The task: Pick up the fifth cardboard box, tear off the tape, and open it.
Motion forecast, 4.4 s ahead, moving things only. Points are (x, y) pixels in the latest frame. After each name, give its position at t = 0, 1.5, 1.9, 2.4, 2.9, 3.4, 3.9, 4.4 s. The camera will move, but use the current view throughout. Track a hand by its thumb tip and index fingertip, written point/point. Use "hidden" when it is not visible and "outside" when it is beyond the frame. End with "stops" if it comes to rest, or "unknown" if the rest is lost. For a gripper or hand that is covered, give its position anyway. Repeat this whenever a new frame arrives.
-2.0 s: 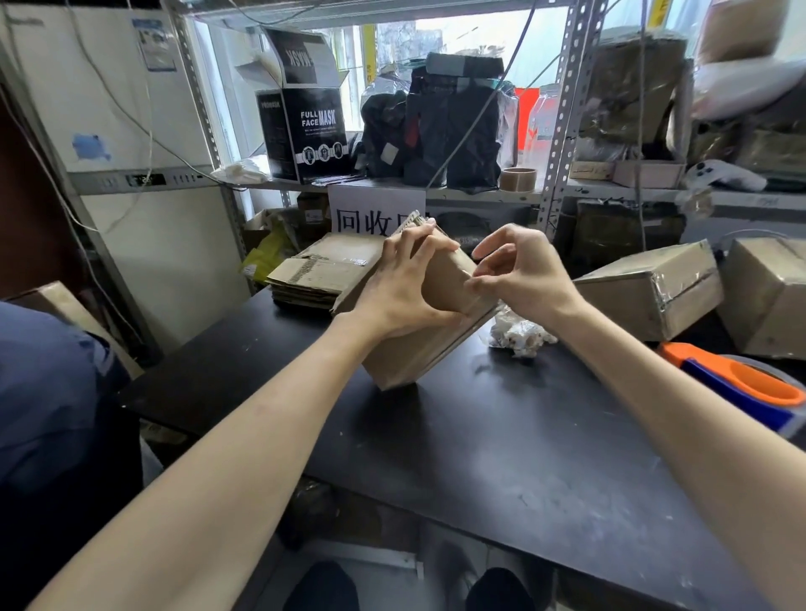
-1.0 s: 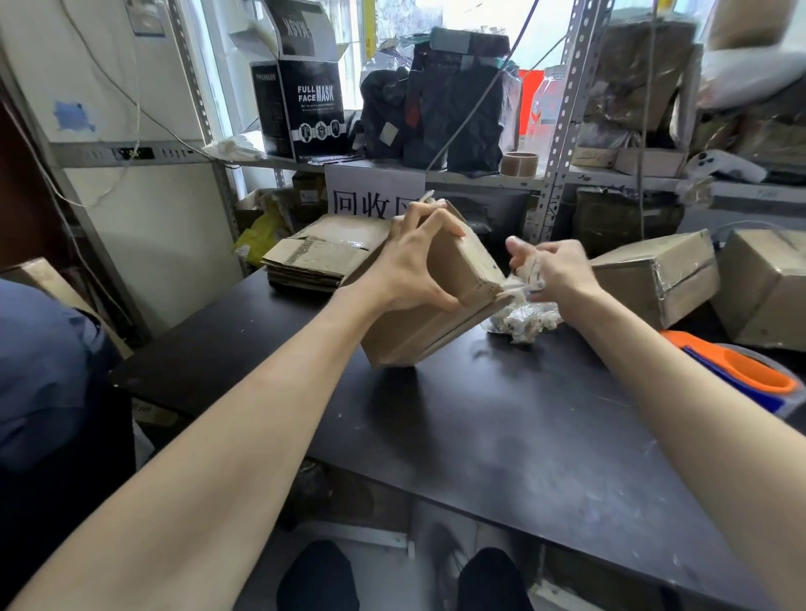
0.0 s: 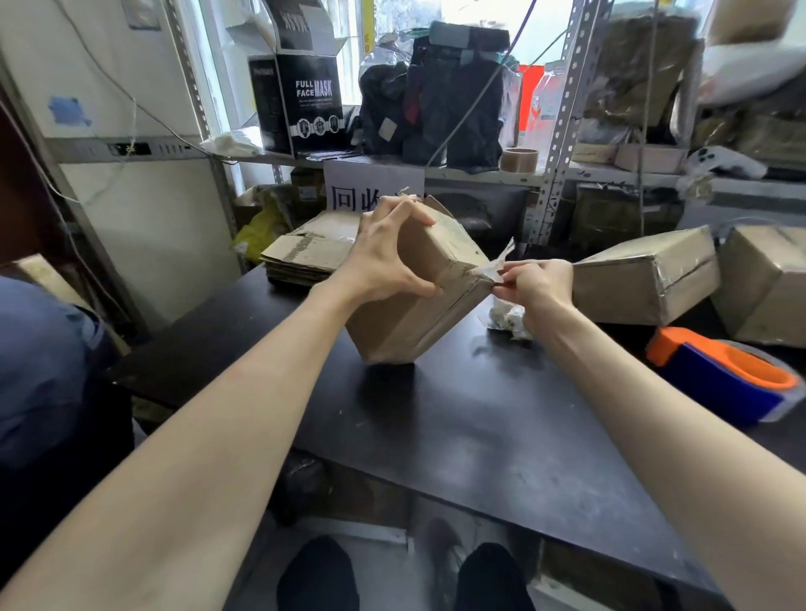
small brown cardboard box: (418, 283) (429, 292) (431, 298) (430, 292) (433, 294) (441, 286) (441, 282) (422, 295)
strip of clear packing tape: (494, 266) (453, 249) (440, 247) (464, 278) (460, 259) (450, 244) (446, 255) (448, 239)
left hand: (438, 289)/(430, 219) (431, 281)/(400, 247) (432, 290)/(415, 244) (430, 275)/(411, 235) (425, 252)/(420, 226) (421, 227)/(421, 214) (426, 248)/(416, 213) (404, 204)/(400, 198)
right hand: (509, 286)/(498, 272) (489, 251)/(489, 245) (412, 266)/(447, 235) (481, 288)/(472, 276) (481, 243)/(472, 198) (463, 248)/(466, 233) (466, 241)/(457, 240) (463, 234)/(459, 202)

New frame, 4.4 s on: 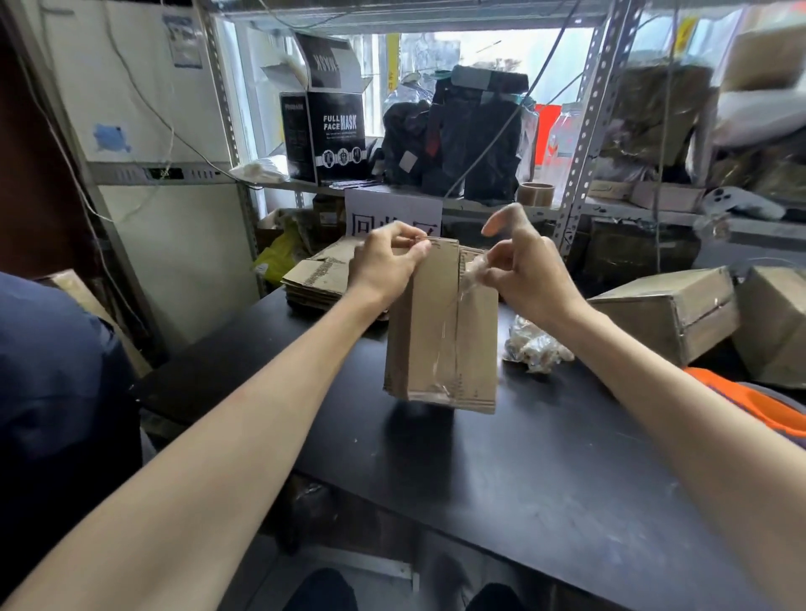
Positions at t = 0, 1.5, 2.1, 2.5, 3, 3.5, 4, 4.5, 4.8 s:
small brown cardboard box: (442, 328) (443, 321) (457, 323) (465, 323) (466, 323) (466, 322) (463, 322) (454, 323) (460, 322)
strip of clear packing tape: (470, 275) (460, 312) (485, 315) (494, 336) (505, 329) (501, 341) (500, 359) (493, 345) (505, 362)
left hand: (427, 240)/(423, 233) (448, 288)/(415, 229) (465, 293)/(438, 225) (479, 292)/(456, 226) (479, 292)/(457, 228) (484, 291)/(456, 227) (476, 311)/(435, 229) (471, 306)/(427, 230) (477, 308)/(435, 232)
right hand: (484, 271)/(482, 240) (463, 302)/(466, 300) (487, 300)/(486, 301) (497, 325)/(496, 318) (491, 338)/(497, 322) (501, 338)/(511, 323) (509, 358)/(498, 357) (487, 353)/(497, 338) (517, 362)/(503, 363)

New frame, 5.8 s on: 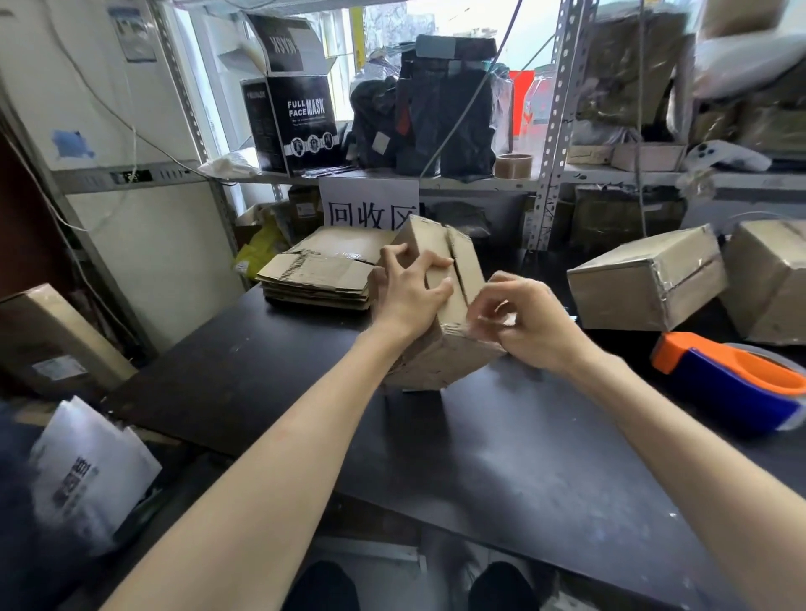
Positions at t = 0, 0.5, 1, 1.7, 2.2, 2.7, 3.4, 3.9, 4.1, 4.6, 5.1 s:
small brown cardboard box: (438, 306) (423, 307) (426, 309) (403, 323) (404, 327) (395, 336) (403, 335) (404, 331) (394, 329) stops
strip of clear packing tape: (481, 328) (479, 324) (484, 323) (460, 322) (444, 315) (429, 326) (454, 306) (452, 311) (479, 310) (459, 322) (468, 334)
left hand: (450, 279)/(450, 265) (445, 273)/(442, 259) (454, 288)/(445, 269) (436, 279)/(415, 272) (432, 280)/(410, 273) (400, 289)/(383, 287) (413, 305)/(381, 299) (445, 322)/(436, 286) (416, 324)/(420, 287) (437, 329)/(425, 301) (425, 325)/(417, 303)
right hand: (471, 334)/(466, 317) (432, 339)/(459, 330) (454, 334)/(468, 333) (445, 320)/(436, 315) (450, 329)/(448, 310) (439, 324)/(433, 328) (447, 322)/(470, 315) (460, 318)/(448, 300) (494, 307)/(489, 298) (437, 309)/(461, 316) (477, 324)/(485, 322)

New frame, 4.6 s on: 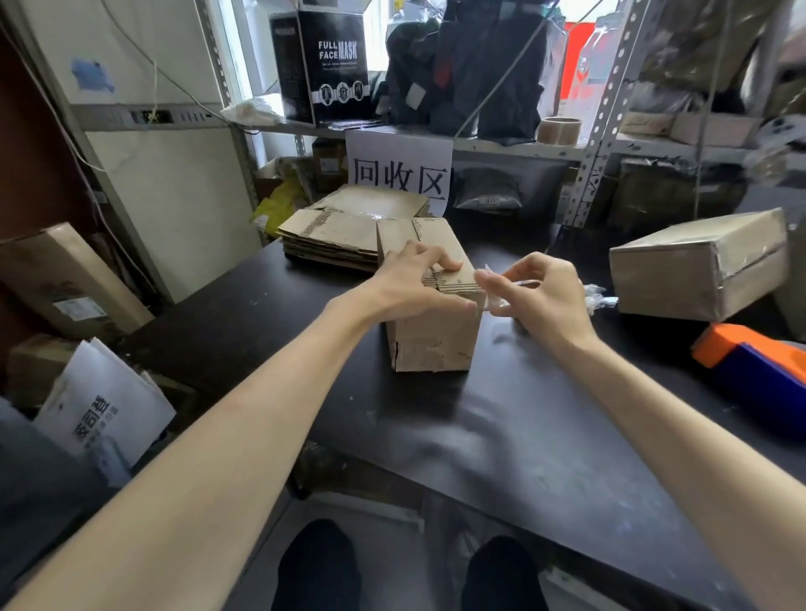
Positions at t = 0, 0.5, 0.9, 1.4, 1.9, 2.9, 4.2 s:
small brown cardboard box: (428, 296) (428, 293) (422, 290) (421, 291) (421, 289) (431, 228) (418, 210)
strip of clear packing tape: (496, 292) (501, 306) (547, 276) (541, 278) hidden hidden hidden
left hand: (471, 298)/(458, 267) (458, 292)/(449, 269) (452, 291)/(445, 266) (453, 293)/(446, 265) (426, 248)/(390, 230) (381, 154)/(374, 195) (422, 279)/(356, 161)
right hand: (473, 276)/(499, 286) (512, 296)/(521, 295) (559, 279)/(554, 282) (554, 281)/(548, 277) (420, 248)/(450, 253) (520, 248)/(483, 209) (424, 282)/(455, 155)

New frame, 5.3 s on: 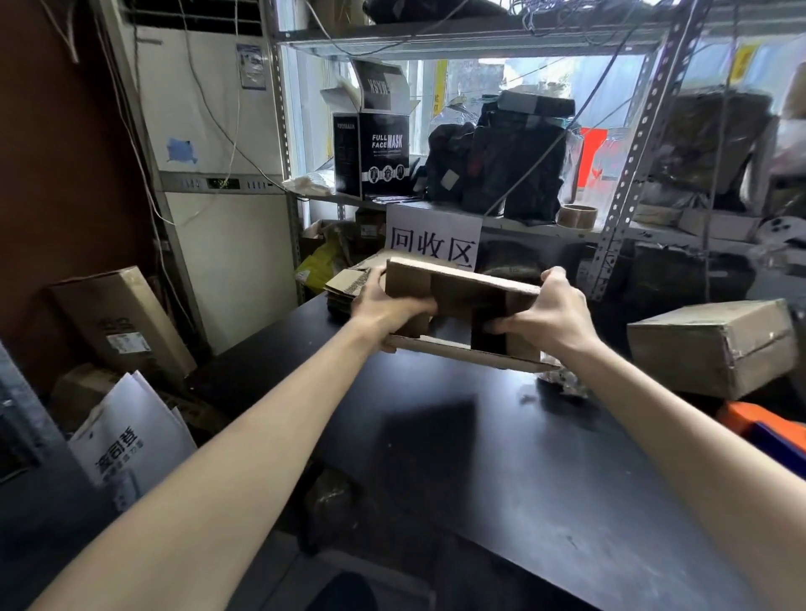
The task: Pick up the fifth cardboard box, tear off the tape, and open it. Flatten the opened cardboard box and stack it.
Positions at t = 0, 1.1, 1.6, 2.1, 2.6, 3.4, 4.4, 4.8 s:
small brown cardboard box: (466, 315) (463, 290) (483, 289) (496, 284) (489, 277) (471, 249) (397, 272) (400, 278)
left hand: (434, 304)/(403, 271) (381, 251)/(395, 259) (427, 313)/(425, 235) (453, 308)/(423, 250) (422, 293)/(421, 231) (404, 290)/(384, 292) (403, 309)/(409, 303) (535, 326)/(538, 317)
right hand: (485, 326)/(536, 286) (556, 267)/(540, 275) (504, 296)/(550, 317) (529, 296)/(549, 296) (549, 285)/(534, 268) (493, 269)/(520, 250) (428, 300)/(436, 297) (556, 316)/(562, 308)

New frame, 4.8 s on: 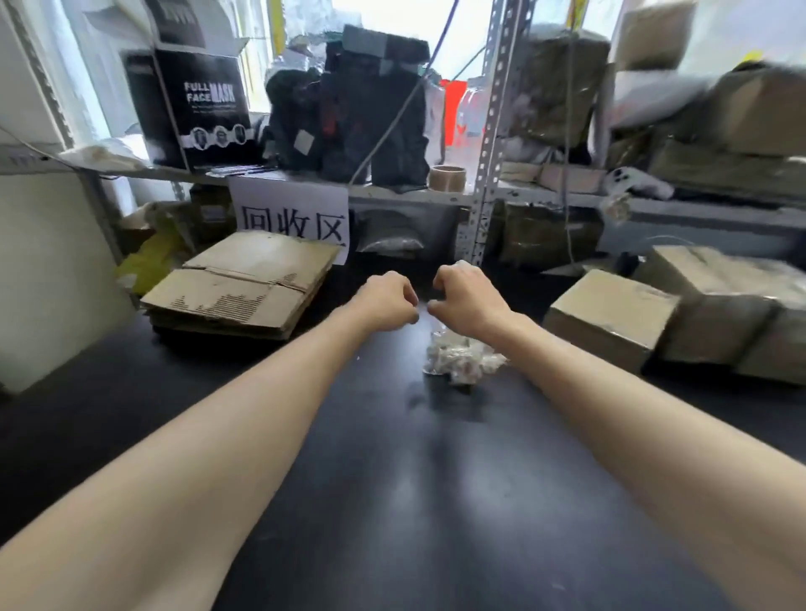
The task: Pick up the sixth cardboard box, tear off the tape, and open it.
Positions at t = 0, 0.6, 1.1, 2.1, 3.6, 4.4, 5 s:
taped brown cardboard box: (612, 320) (616, 313) (521, 301) (282, 396) (331, 329) (314, 320) (318, 322)
left hand: (412, 317)/(415, 306) (521, 315)/(511, 301) (487, 283)/(419, 267) (348, 365)/(305, 244) (348, 355)/(338, 242) (347, 350)/(312, 236) (343, 351)/(307, 235)
right hand: (433, 303)/(439, 292) (582, 315)/(615, 324) (512, 297)/(548, 264) (364, 325)/(348, 300) (372, 317)/(371, 320) (354, 317)/(357, 309) (376, 306)/(374, 310)

